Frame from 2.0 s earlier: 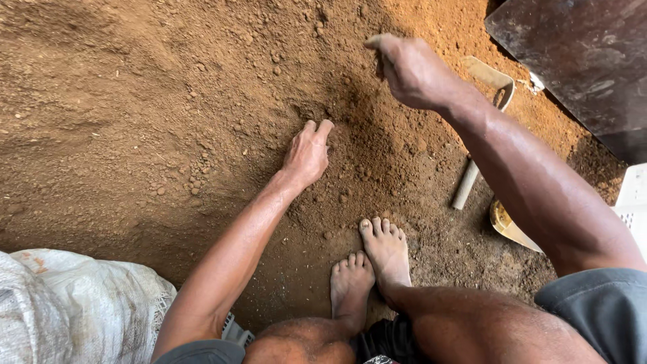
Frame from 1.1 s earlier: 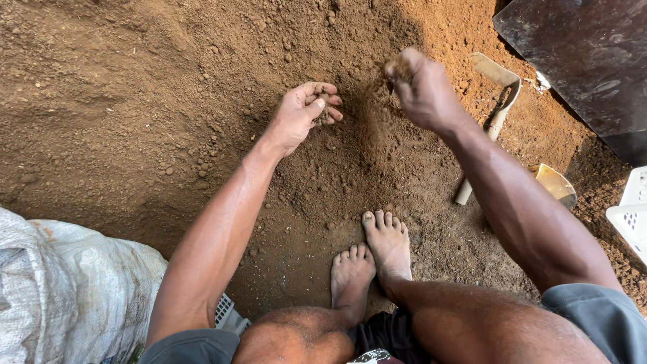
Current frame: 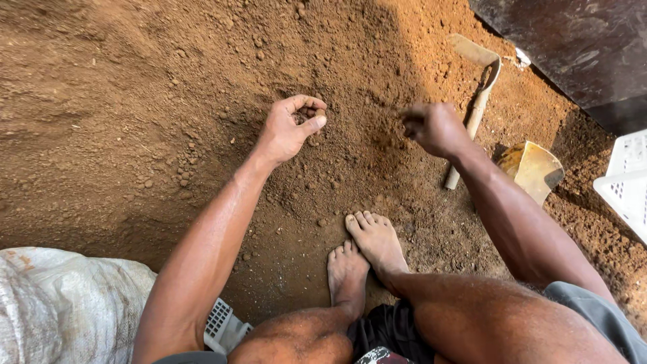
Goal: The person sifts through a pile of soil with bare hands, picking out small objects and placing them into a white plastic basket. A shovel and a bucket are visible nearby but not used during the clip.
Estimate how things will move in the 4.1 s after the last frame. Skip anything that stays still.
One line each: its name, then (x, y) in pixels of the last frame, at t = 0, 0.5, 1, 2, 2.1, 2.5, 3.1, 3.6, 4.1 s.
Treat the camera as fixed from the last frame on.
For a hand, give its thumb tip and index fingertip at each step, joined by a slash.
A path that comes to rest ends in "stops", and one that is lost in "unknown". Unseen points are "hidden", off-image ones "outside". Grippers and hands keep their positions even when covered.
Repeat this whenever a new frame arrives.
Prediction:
handful of small soil clods: (307, 114) (312, 119) (312, 120) (308, 122) (307, 123) (307, 122) (314, 121) (305, 122) (299, 124)
left hand: (324, 120)/(324, 108) (327, 124)/(328, 111) (327, 125)/(327, 116) (322, 128)/(321, 119) (322, 129)/(320, 120) (320, 127)/(319, 118) (328, 127)/(326, 119) (319, 128)/(318, 119) (313, 129)/(311, 120)
right hand: (405, 122)/(399, 117) (381, 132)/(380, 128) (373, 111)/(373, 112) (363, 115)/(360, 122) (364, 117)/(361, 122) (375, 126)/(379, 135) (376, 166)/(380, 162) (368, 160)/(366, 159) (348, 151)/(351, 148)

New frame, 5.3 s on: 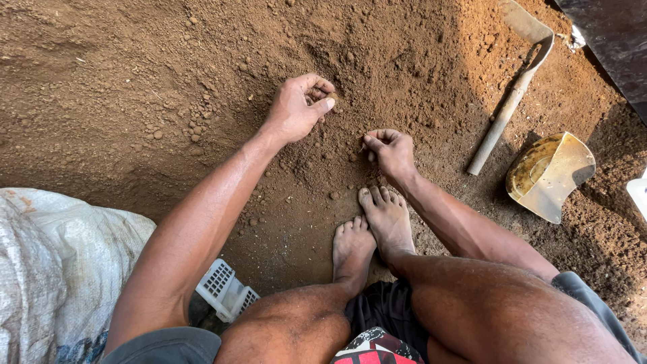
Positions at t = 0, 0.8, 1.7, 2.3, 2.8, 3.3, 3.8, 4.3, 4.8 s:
handful of small soil clods: (317, 96) (313, 106) (333, 99) (326, 104) hidden hidden hidden hidden hidden
left hand: (333, 105)/(333, 95) (326, 115)/(326, 106) (340, 90)/(347, 94) (335, 100)/(337, 101) (363, 147)/(362, 125) (329, 129)/(332, 127) (308, 165)/(288, 179) (312, 160)/(300, 172) (319, 129)/(312, 142)
right hand: (369, 142)/(367, 140) (369, 133)/(368, 128) (381, 125)/(378, 122) (361, 149)/(363, 150) (388, 125)/(384, 121) unknown

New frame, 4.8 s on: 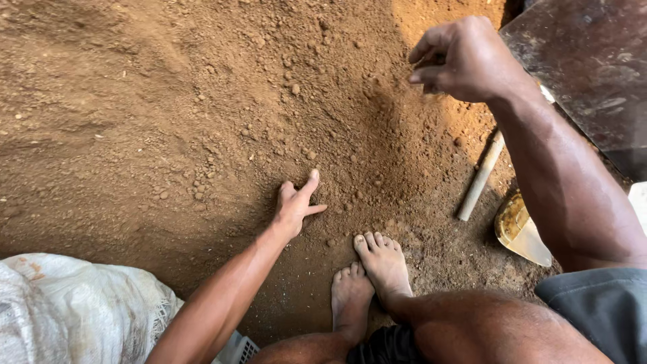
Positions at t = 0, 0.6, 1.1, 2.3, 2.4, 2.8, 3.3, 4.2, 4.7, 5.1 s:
left hand: (316, 173)/(309, 184) (329, 163)/(325, 155) (329, 171)/(325, 161) (330, 177)/(324, 166) (332, 175)/(327, 165) (339, 174)/(333, 164) (338, 172)/(332, 163) (336, 172)/(330, 163) stops
right hand: (417, 75)/(414, 63) (377, 85)/(368, 86) (348, 70)/(349, 72) (361, 52)/(361, 56) (386, 63)/(386, 63) (396, 83)/(393, 78) (399, 67)/(399, 68) (391, 80)/(389, 81) (385, 76)/(386, 76) (386, 69)/(382, 68)

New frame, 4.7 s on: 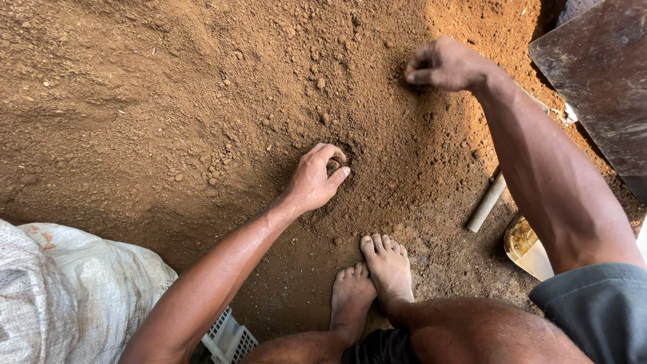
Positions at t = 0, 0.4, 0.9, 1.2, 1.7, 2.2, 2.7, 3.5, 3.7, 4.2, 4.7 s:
left hand: (347, 172)/(343, 162) (345, 171)/(340, 163) (342, 170)/(338, 162) (338, 170)/(333, 161) (318, 171)/(315, 166) (305, 176)/(300, 171) (290, 184)/(284, 181) (277, 195)/(262, 177) (279, 196)/(271, 189) (207, 170)/(211, 168) (201, 177)/(203, 178)
right hand: (410, 79)/(411, 80) (411, 72)/(407, 71) (419, 46)/(415, 51) unknown

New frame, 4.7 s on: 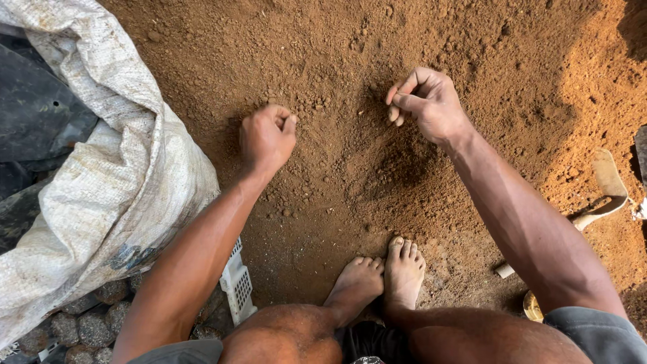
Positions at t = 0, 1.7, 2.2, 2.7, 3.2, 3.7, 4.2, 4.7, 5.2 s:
left hand: (289, 117)/(290, 118) (392, 151)/(395, 147) (370, 154)/(368, 146) (354, 181)/(351, 175) (360, 184)/(360, 176) (353, 185)/(355, 178) (348, 186)/(348, 178) (355, 185)/(356, 178) (363, 196)/(366, 186)
right hand: (400, 95)/(403, 97) (407, 149)/(401, 152) unknown

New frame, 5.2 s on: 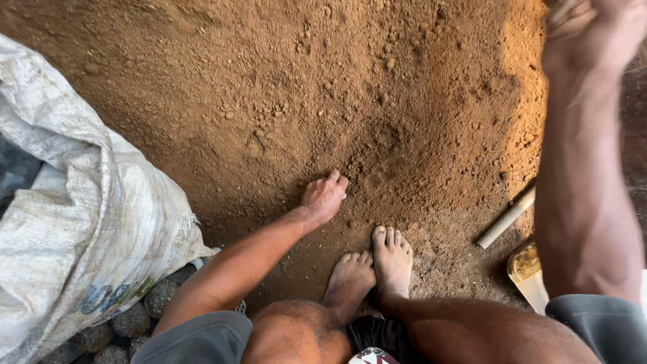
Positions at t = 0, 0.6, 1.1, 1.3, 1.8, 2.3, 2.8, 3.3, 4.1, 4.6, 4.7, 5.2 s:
left hand: (337, 187)/(338, 177) (332, 159)/(336, 151) (300, 141)/(297, 133) (298, 123)/(276, 98) (338, 125)/(315, 98) (348, 133)/(344, 144) (339, 161)/(336, 145) (321, 189)/(316, 183) (281, 152)/(282, 147) (268, 151)/(267, 148) (270, 148)/(268, 145) (273, 125)/(271, 121)
right hand: outside/(566, 7) (268, 64)/(222, 40) (395, 95)/(358, 96) (443, 56)/(419, 48) (483, 57)/(467, 55) (398, 83)/(395, 64) (337, 57)/(337, 58) (289, 140)/(284, 142) (302, 137)/(303, 138) (315, 123)/(313, 127) (316, 116)/(314, 118) (257, 29)/(254, 26)

